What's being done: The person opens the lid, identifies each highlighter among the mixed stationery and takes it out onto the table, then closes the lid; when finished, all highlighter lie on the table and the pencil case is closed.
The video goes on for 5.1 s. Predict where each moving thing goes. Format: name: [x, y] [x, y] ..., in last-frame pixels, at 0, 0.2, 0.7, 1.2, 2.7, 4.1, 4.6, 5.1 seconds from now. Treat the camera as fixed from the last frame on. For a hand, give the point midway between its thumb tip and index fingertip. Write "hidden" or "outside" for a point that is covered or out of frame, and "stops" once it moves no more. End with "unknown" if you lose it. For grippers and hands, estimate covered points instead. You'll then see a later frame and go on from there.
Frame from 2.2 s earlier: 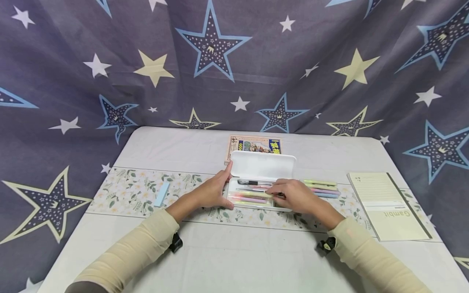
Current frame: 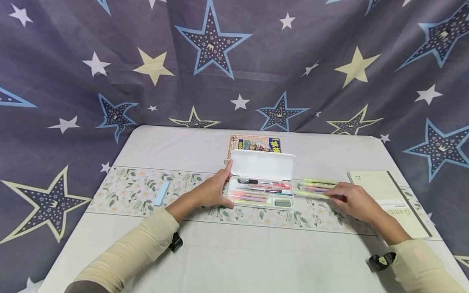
yellow highlighter: [312, 195] [315, 195] [319, 197] [319, 197] hidden [322, 198] stops
right hand: [321, 197] [325, 197] [328, 198] [328, 197] [295, 191] [260, 202] stops

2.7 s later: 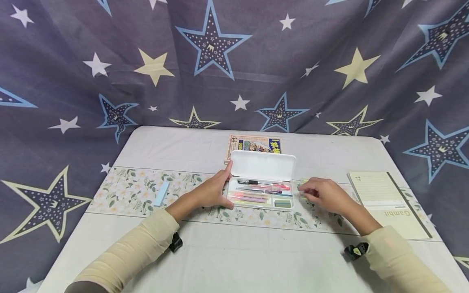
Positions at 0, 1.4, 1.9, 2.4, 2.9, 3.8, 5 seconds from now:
yellow highlighter: [252, 203] [252, 203] [252, 203] [252, 203] [252, 204] [258, 202] [306, 197]
right hand: [295, 192] [260, 203] [259, 204] [259, 204] [260, 205] [264, 203] [316, 199]

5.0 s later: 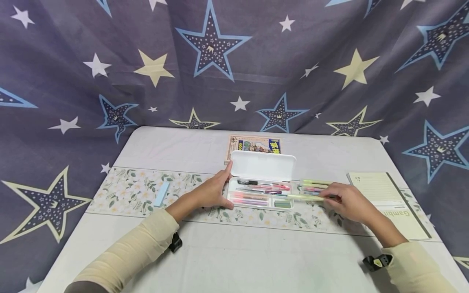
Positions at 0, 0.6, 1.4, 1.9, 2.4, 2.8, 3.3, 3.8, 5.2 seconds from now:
yellow highlighter: [305, 198] [318, 201] [320, 202] [326, 203] stops
right hand: [316, 199] [326, 203] [324, 202] [303, 195] [280, 195] [264, 199] [258, 202] [257, 202] [265, 203]

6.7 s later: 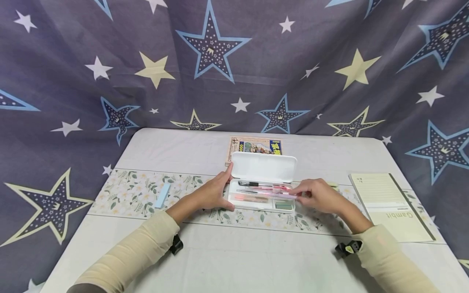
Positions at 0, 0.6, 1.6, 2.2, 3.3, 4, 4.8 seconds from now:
pink highlighter: [281, 195] [313, 189] [318, 180] stops
right hand: [288, 196] [317, 189] [328, 180] [325, 180] [279, 191] [260, 201] [258, 202]

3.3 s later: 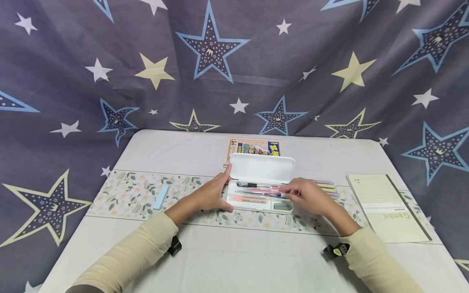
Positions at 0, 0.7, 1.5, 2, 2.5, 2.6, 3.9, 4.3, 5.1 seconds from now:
orange highlighter: [248, 199] [248, 199] [248, 199] [247, 199] [248, 200] [249, 200] [297, 194] [311, 199] [320, 208]
right hand: [277, 192] [259, 202] [256, 203] [259, 205] [257, 203] [257, 202] [305, 197] [320, 203] [329, 210]

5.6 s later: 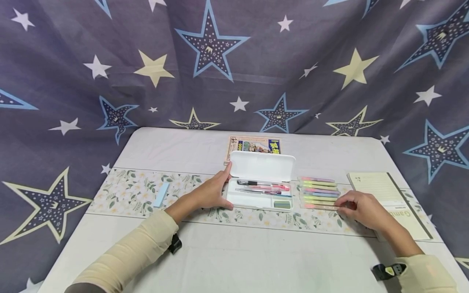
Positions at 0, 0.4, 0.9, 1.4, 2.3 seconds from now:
right hand: [331, 208] [325, 196] [306, 181] [292, 166] [292, 164]

